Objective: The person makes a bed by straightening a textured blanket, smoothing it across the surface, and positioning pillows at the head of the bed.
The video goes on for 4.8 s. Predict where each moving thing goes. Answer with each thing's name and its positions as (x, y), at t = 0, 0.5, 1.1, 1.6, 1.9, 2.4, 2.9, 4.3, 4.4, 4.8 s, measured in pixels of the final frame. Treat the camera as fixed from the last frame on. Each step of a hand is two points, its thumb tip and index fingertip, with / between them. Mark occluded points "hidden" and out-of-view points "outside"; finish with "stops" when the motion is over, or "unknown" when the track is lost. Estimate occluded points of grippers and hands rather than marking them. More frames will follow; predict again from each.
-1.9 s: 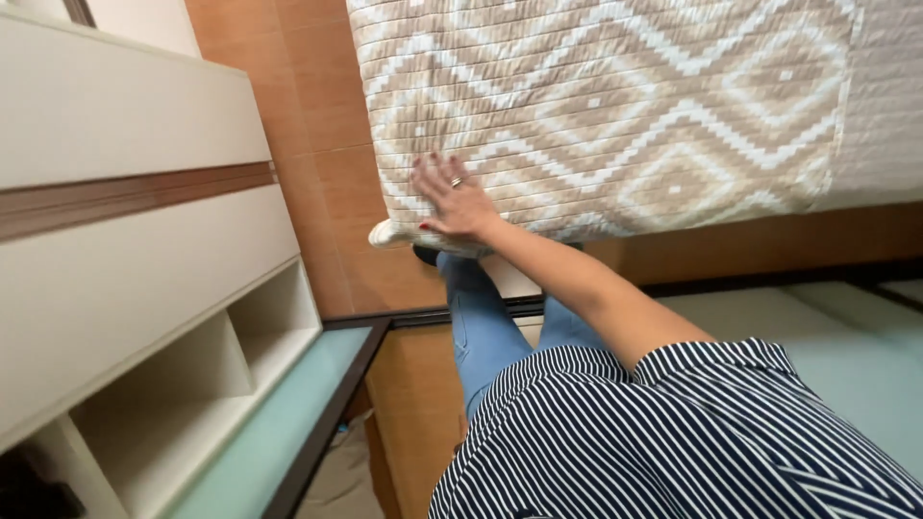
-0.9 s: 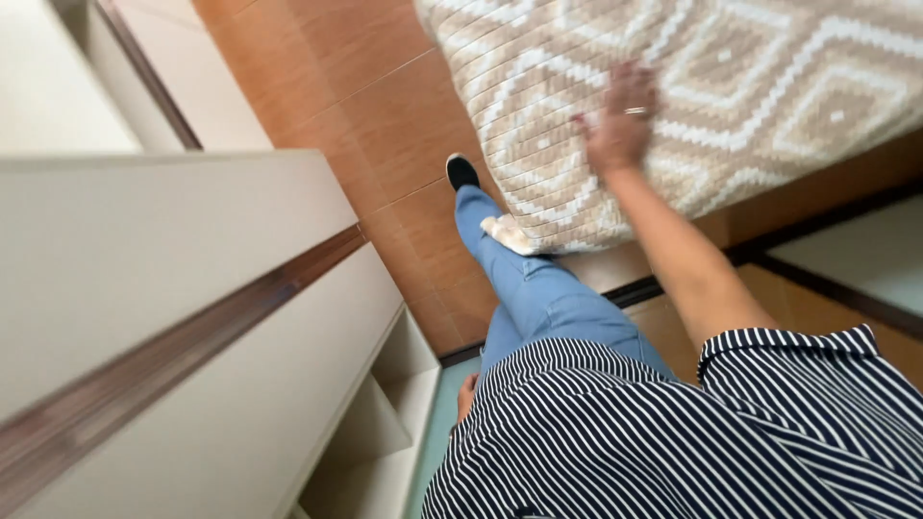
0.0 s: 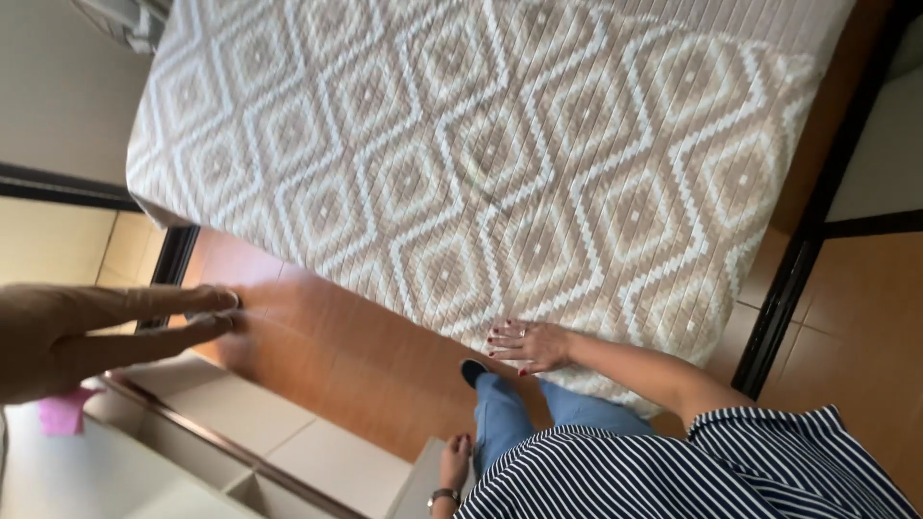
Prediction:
beige and white diamond-patterned quilt: (469, 166) (469, 166) (442, 141) (441, 145) (441, 150) (420, 146) (424, 144) (360, 118) (348, 116) (344, 130)
left hand: (472, 433)/(474, 434) (405, 289)/(374, 263) (374, 307)/(382, 260) (375, 299)/(378, 259) (304, 251)/(304, 226) (227, 209)/(218, 219) (232, 207)/(203, 207) (155, 195)/(163, 173) (140, 188)/(163, 163) (141, 175)/(166, 159)
right hand: (516, 369)/(489, 347) (473, 341)/(462, 299) (385, 320)/(384, 280) (409, 267)/(432, 232) (397, 246)/(406, 209) (251, 251)/(261, 224) (286, 200)/(314, 175) (163, 166)/(183, 142) (144, 164)/(154, 131) (132, 154)/(157, 131)

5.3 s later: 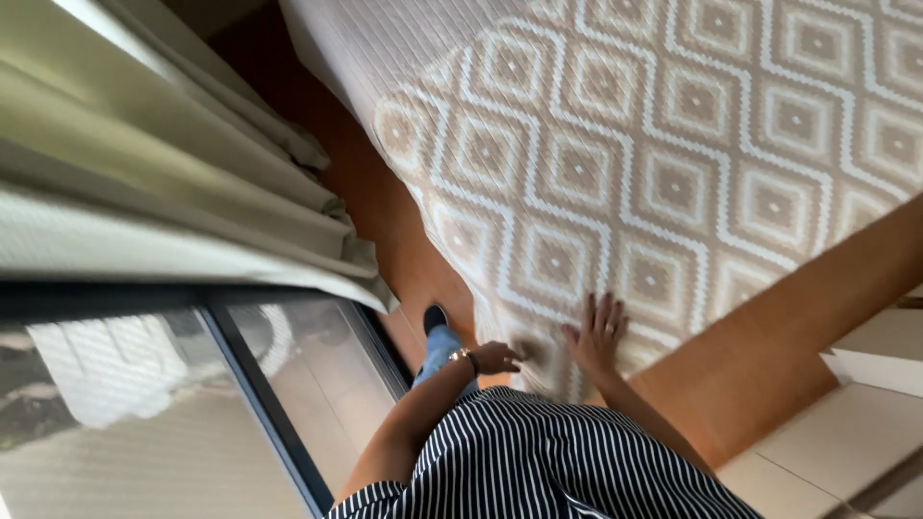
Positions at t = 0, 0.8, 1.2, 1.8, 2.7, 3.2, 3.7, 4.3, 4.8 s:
plain taupe textured blanket: (389, 40) (389, 40) (389, 40) outside outside outside outside outside outside
left hand: (524, 362)/(528, 351) (404, 232)/(404, 230) (397, 110)/(388, 87) (385, 128)/(400, 113) (334, 35)/(333, 29) outside outside outside outside
right hand: (562, 320)/(588, 291) (499, 335)/(523, 292) (525, 314)/(531, 287) (473, 237)/(523, 265) (479, 217)/(502, 246) (377, 71)/(429, 62) (383, 76)/(422, 64) (377, 86)/(414, 70) (380, 80)/(412, 67)

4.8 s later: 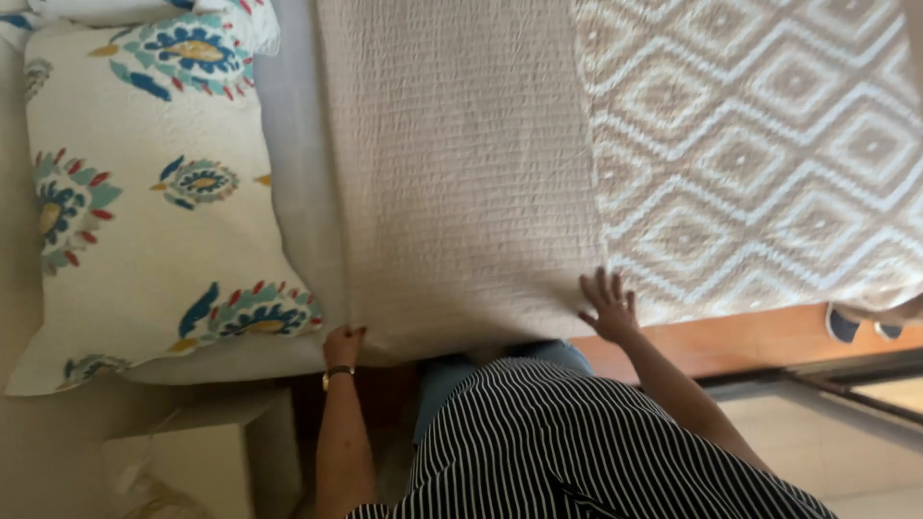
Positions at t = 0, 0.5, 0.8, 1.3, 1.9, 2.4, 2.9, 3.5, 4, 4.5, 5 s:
beige and white diamond-patterned quilt: (757, 159) (757, 159) (757, 159) (740, 211) (739, 212) (725, 225) (686, 204) (663, 208) (586, 207) (536, 222) (537, 237)
plain taupe textured blanket: (464, 173) (469, 205) (343, 122) stops
left hand: (360, 330)/(353, 342) (367, 351)/(365, 354) (278, 304)/(287, 312) (316, 316)/(305, 322) (397, 351)/(389, 311) (463, 238)/(453, 239) (545, 157)/(529, 149) (469, 140)/(465, 145) (371, 151)/(370, 145) (340, 177)/(340, 176) (348, 264)/(348, 268)
right hand: (573, 316)/(573, 279) (574, 316)/(586, 281) (569, 311)/(587, 281) (591, 311)/(637, 304) (590, 317)/(605, 321) (557, 335)/(570, 333) (528, 359)/(534, 345) (485, 376)/(482, 357) (408, 384)/(390, 366) (368, 386)/(368, 380) (439, 336)/(451, 327)

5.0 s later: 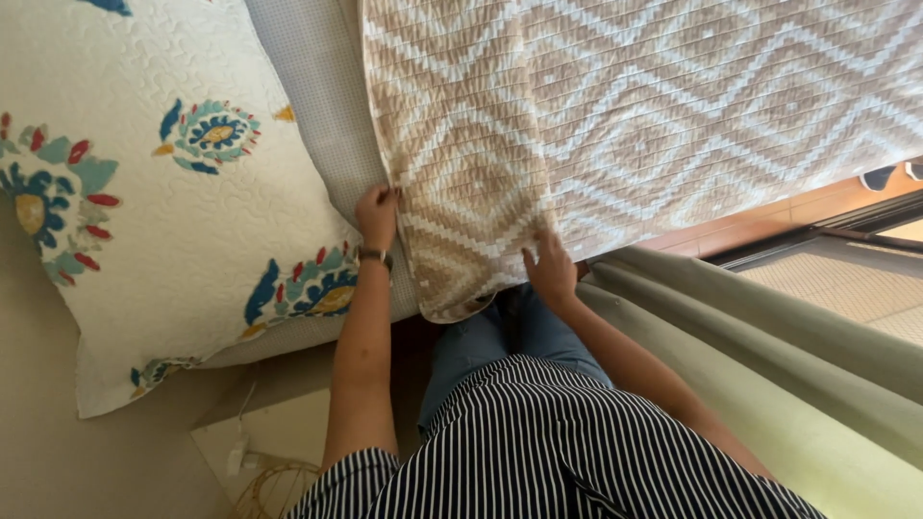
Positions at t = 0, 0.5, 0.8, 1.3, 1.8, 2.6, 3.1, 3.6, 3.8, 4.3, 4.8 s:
beige and white diamond-patterned quilt: (620, 123) (617, 125) (626, 116) (630, 77) (600, 72) (586, 71) (576, 95) (601, 93) (624, 96) (651, 93) (645, 126)
left hand: (392, 194)/(392, 198) (408, 231)/(406, 245) (395, 172)/(367, 161) outside outside outside outside (402, 207)/(405, 222) (414, 243)/(412, 266) (424, 270)/(428, 274) (422, 277)/(421, 277)
right hand: (518, 257)/(527, 245) (540, 224)/(559, 222) (541, 232)/(557, 221) (536, 238)/(548, 213) (537, 241)/(549, 222) (544, 243)/(558, 222) (542, 240)/(555, 219) (547, 223)/(560, 222) (546, 227)/(559, 228) (565, 228)/(570, 235) (597, 290)/(597, 280)

